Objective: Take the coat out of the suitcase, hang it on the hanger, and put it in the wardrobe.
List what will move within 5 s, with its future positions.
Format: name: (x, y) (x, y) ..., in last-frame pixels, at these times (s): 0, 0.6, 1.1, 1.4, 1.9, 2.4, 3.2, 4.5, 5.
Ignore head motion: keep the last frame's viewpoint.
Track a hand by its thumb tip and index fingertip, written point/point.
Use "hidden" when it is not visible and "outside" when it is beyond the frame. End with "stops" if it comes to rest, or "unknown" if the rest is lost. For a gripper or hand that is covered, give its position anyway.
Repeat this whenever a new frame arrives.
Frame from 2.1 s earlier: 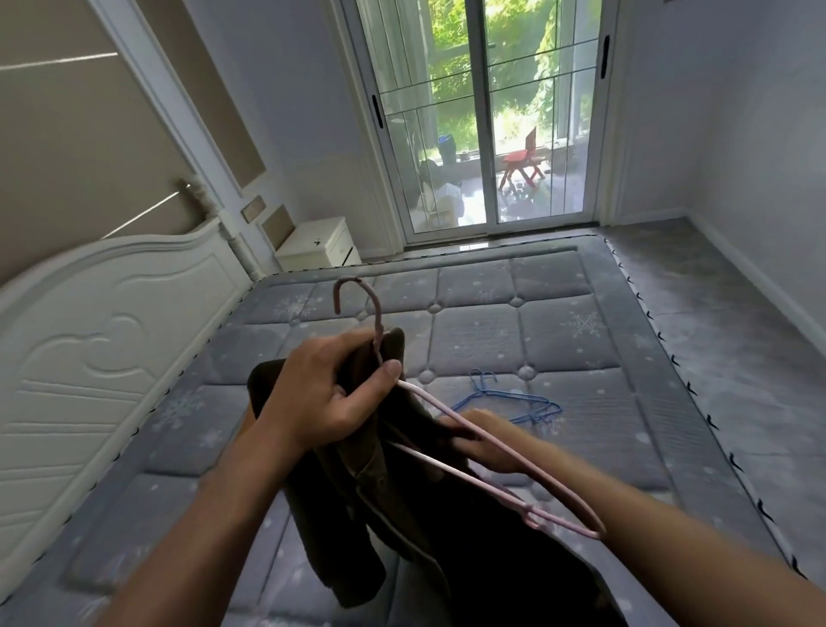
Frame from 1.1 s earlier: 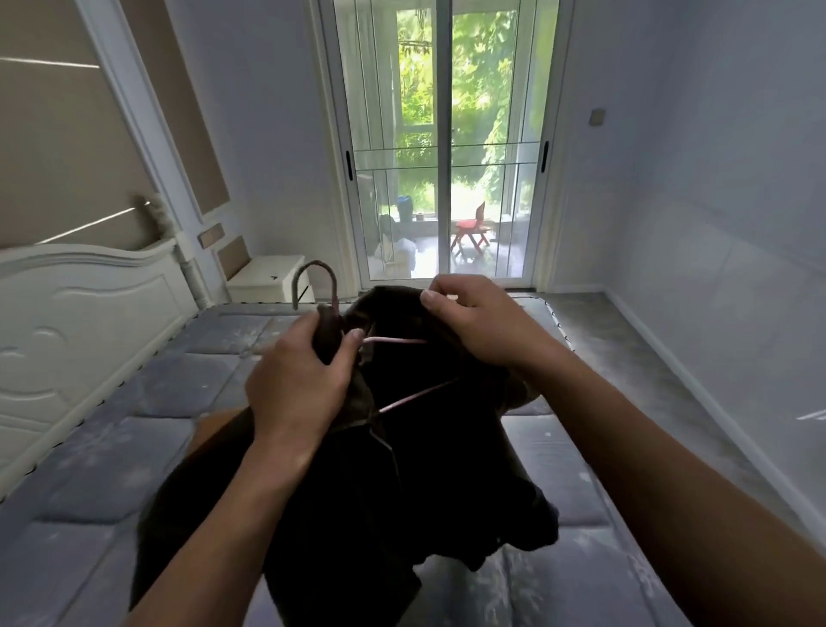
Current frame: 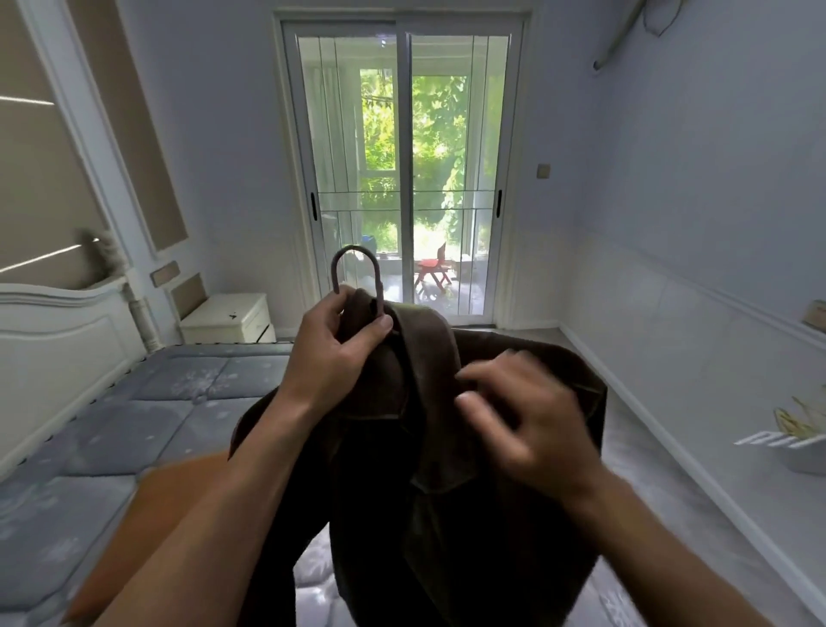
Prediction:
brown leather jacket: (413, 485) (414, 474) (377, 459) (345, 455) (295, 518) outside hidden hidden hidden
pink hanger: (382, 323) (387, 310) (373, 290) (325, 284) (241, 347) outside hidden hidden hidden
left hand: (390, 319)/(386, 317) (352, 281)/(353, 289) (357, 384)/(349, 382) (265, 318)/(256, 305) (175, 371)/(134, 407) outside unknown
right hand: (461, 396)/(458, 373) (492, 350)/(503, 364) (477, 334)/(489, 361) (443, 327)/(451, 350) (360, 392)/(346, 401) (270, 568)/(222, 587) unknown

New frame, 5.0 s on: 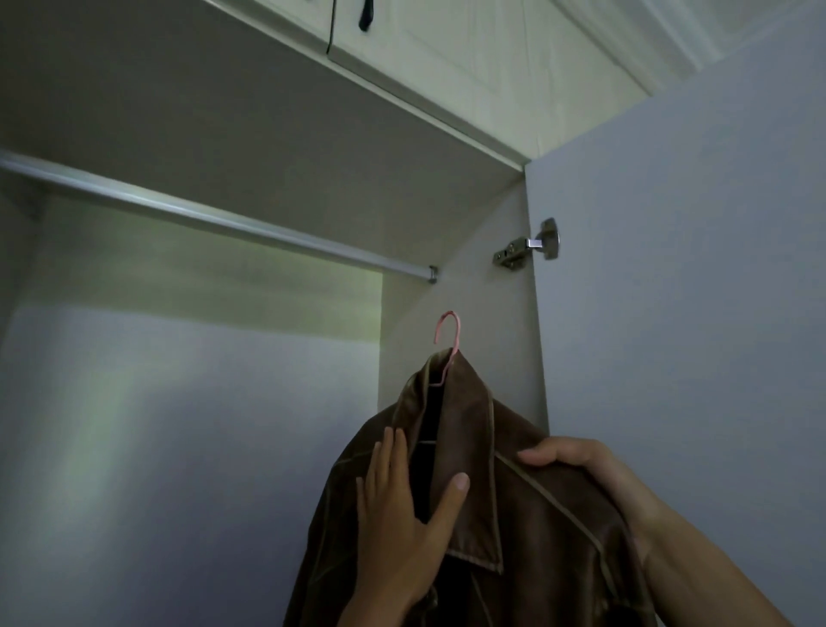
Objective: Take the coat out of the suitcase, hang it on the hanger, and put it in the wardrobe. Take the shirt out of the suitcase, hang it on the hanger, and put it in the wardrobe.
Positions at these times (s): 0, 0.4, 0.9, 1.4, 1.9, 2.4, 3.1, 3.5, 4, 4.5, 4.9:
brown leather jacket: (478, 543) (451, 437) (448, 392) (442, 422) (442, 451) (424, 518) (424, 518) hidden hidden hidden hidden
pink hanger: (440, 375) (424, 298) (415, 256) (409, 287) (409, 289) (435, 285) (435, 285) hidden hidden hidden hidden
left hand: (460, 480)/(397, 422) (434, 368)/(402, 348) (420, 316)/(409, 316) (414, 350)/(408, 350) (399, 362)/(395, 361) (357, 384)/(364, 393) unknown
right hand: (521, 475)/(492, 490) (473, 355)/(457, 363) (449, 295)/(435, 306) (440, 328)/(429, 341) (457, 318)/(452, 338) (510, 304)/(498, 314) outside unknown

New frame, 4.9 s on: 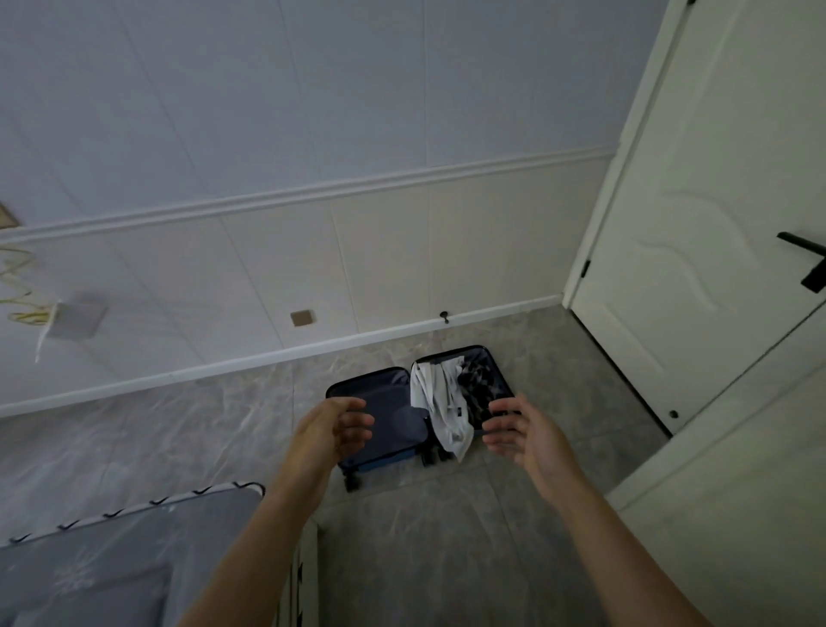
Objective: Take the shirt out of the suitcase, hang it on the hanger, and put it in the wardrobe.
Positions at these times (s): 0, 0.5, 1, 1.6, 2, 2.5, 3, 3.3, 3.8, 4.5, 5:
white button-up shirt: (441, 402) (441, 402) (441, 402) (441, 402) (439, 394) (437, 382) (440, 337) (431, 315) (413, 253) (309, 275) (188, 410)
left hand: (346, 405)/(365, 408) (368, 335)/(380, 339) (379, 336)/(388, 338) (427, 406)/(432, 409) (432, 416)/(437, 416) (429, 403)/(434, 407) (431, 329)/(446, 328) (436, 309)/(437, 318) (417, 221)/(423, 230) (293, 252)/(286, 250) (74, 493)/(11, 521)
right hand: (516, 398)/(489, 413) (493, 329)/(479, 343) (485, 332)/(475, 343) (474, 388)/(474, 396) (451, 413)/(467, 417) (457, 399)/(450, 395) (446, 347)/(441, 344) (441, 332)/(434, 333) unknown

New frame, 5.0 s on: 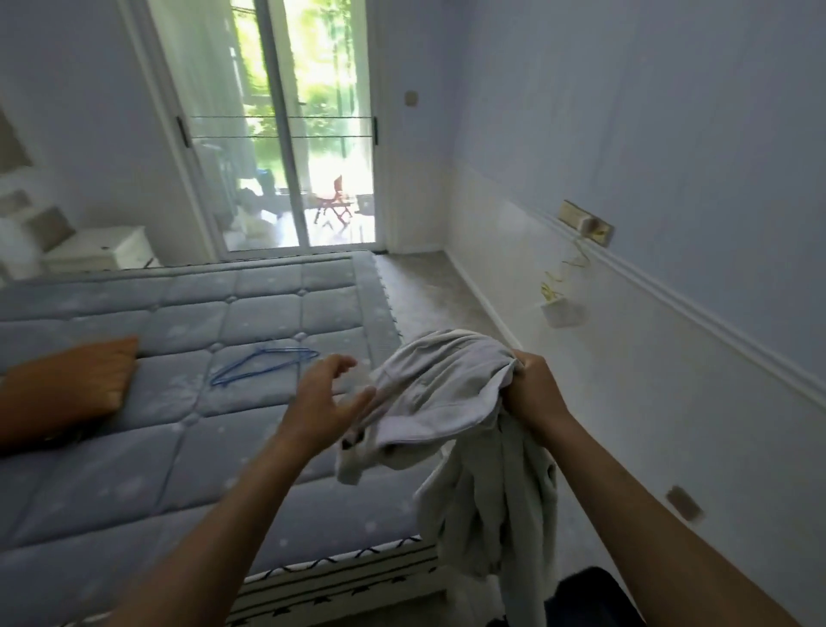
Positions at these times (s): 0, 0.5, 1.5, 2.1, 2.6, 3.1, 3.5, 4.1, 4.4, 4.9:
white button-up shirt: (465, 433) (273, 411) (116, 374) (56, 368) (28, 367) (45, 353) (88, 354) (12, 245) (109, 366) (179, 446)
left hand: (373, 394)/(358, 373) (194, 414)/(230, 422) (53, 259)/(79, 252) outside/(11, 242) outside outside outside outside outside (78, 341)/(78, 357)
right hand: (495, 378)/(487, 377) (261, 358)/(261, 361) (146, 306)/(152, 283) (60, 308)/(59, 298) (78, 307)/(75, 297) (104, 262)/(126, 265) (185, 271)/(188, 270) (123, 131)/(128, 140) (137, 266)/(143, 273) (234, 336)/(235, 337)

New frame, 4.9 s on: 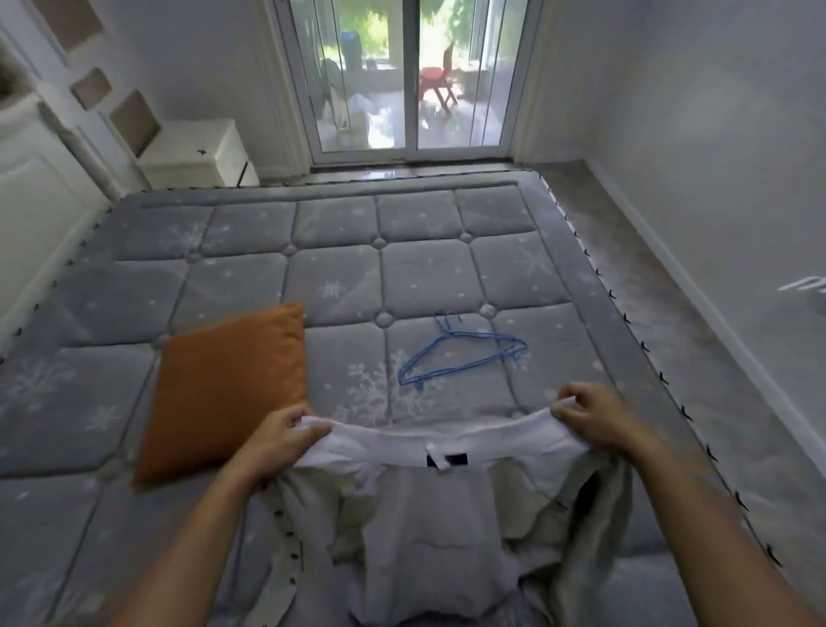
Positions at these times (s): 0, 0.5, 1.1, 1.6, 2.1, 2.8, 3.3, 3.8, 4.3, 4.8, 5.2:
white button-up shirt: (439, 537) (431, 543) (434, 550) (434, 550) (434, 550) (434, 550) (439, 561) (420, 546) (420, 536) (406, 526) (390, 525)
blue hanger: (458, 349) (458, 349) (455, 346) (461, 346) (471, 368) (434, 411) (449, 483) (456, 475) (465, 495) (438, 464) (394, 463)
left hand: (327, 426)/(316, 436) (350, 424)/(334, 439) (402, 376)/(396, 377) (407, 380)/(406, 381) (433, 427)/(428, 429) (372, 460)/(371, 461) (353, 432)/(356, 420) (365, 412)/(359, 420) (398, 405)/(394, 411) (436, 441)/(425, 439) (423, 445)/(379, 431)
right hand: (553, 414)/(562, 419) (511, 427)/(528, 438) (485, 445)/(503, 423) (485, 443)/(501, 421) (450, 397)/(479, 409) (427, 439)/(430, 419) (453, 516)/(443, 494) (470, 510)/(448, 493) (476, 520)/(467, 534) (434, 490)/(417, 511) (419, 463)/(394, 490)

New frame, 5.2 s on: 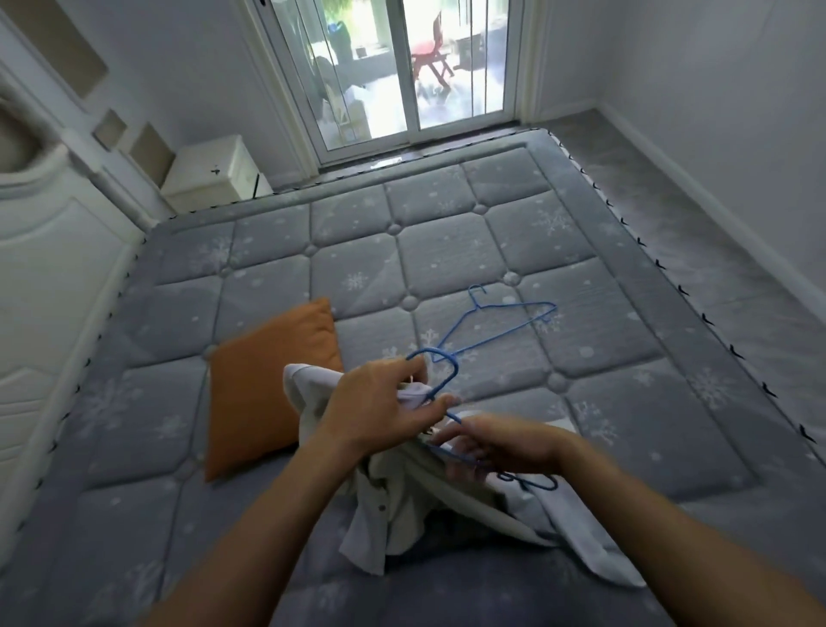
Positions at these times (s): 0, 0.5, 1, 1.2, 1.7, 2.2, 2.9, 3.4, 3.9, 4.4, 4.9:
white button-up shirt: (439, 485) (437, 493) (430, 491) (429, 489) (416, 469) (413, 446) (435, 408) (416, 382) (430, 357) (406, 378) (353, 426)
blue hanger: (429, 416) (383, 438) (341, 449) (318, 439) (264, 428) (290, 420) (353, 319) (354, 314) (364, 231) (334, 233) (248, 272)
left hand: (453, 394)/(411, 388) (407, 406)/(367, 418) (369, 414)/(338, 422) (341, 395)/(319, 407) (270, 381)/(256, 401) (298, 377)/(285, 405) (368, 297)/(365, 319) (354, 275)/(334, 279) (301, 248)/(292, 261) (217, 267)/(227, 251) (59, 310)/(84, 306)
right hand: (452, 414)/(435, 446) (404, 435)/(410, 436) (430, 419)/(428, 409) (442, 413)/(454, 415) (500, 372)/(504, 371) (438, 282)/(443, 299) (401, 469)/(389, 469) (480, 271)/(470, 241) (490, 232)/(516, 260) (455, 226)/(484, 255) (411, 322)/(408, 304)

